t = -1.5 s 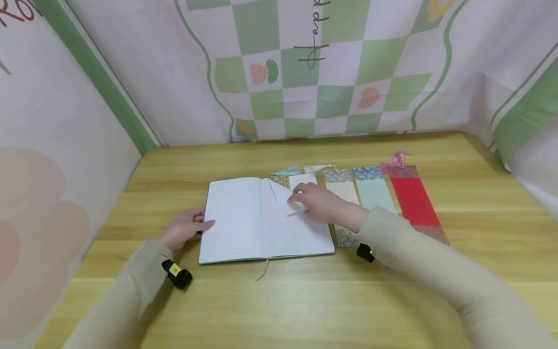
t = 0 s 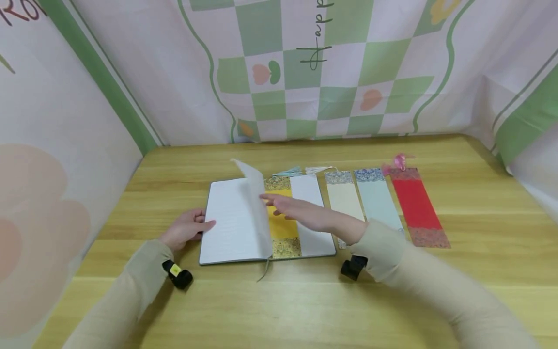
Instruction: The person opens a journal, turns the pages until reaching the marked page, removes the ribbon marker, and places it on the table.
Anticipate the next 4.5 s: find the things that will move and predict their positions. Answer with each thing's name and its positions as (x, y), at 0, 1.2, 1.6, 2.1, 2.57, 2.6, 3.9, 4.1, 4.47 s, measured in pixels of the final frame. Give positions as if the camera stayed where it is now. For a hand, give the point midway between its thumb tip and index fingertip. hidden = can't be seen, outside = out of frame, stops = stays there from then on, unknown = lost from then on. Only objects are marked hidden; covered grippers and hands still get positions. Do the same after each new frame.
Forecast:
yellow bookmark with tassel: (282, 222) (282, 222) (282, 222) (282, 222) (281, 215) (282, 214) (287, 216) (293, 215) (304, 208)
right hand: (277, 198) (255, 246) (282, 200) (294, 187) (296, 190) (296, 190) (298, 182) (303, 178) (312, 171)

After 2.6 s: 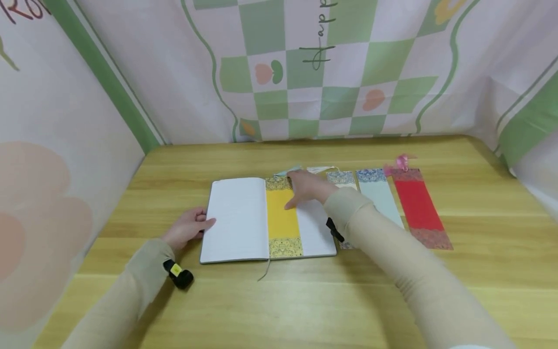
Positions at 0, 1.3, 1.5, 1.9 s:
yellow bookmark with tassel: (283, 215) (289, 217) (294, 216) (306, 209)
right hand: (297, 190) (300, 182) (304, 178) (313, 171)

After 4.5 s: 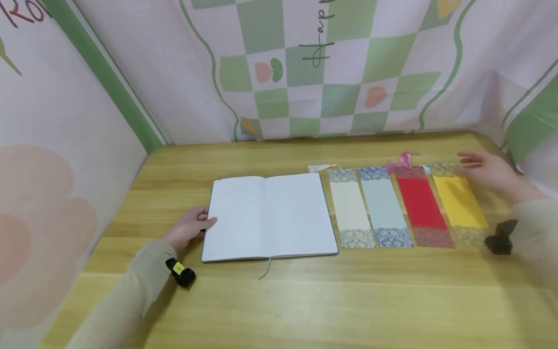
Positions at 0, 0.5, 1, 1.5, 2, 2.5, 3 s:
green-covered journal: (267, 217) (266, 215) (267, 213) (271, 222) (286, 223) (297, 208) (301, 215)
left hand: (228, 216) (224, 203) (240, 188) (259, 182) (278, 191) (299, 221) (302, 236)
right hand: (465, 163) (369, 179) (289, 197) (272, 192) (286, 175) (321, 175) (335, 198)

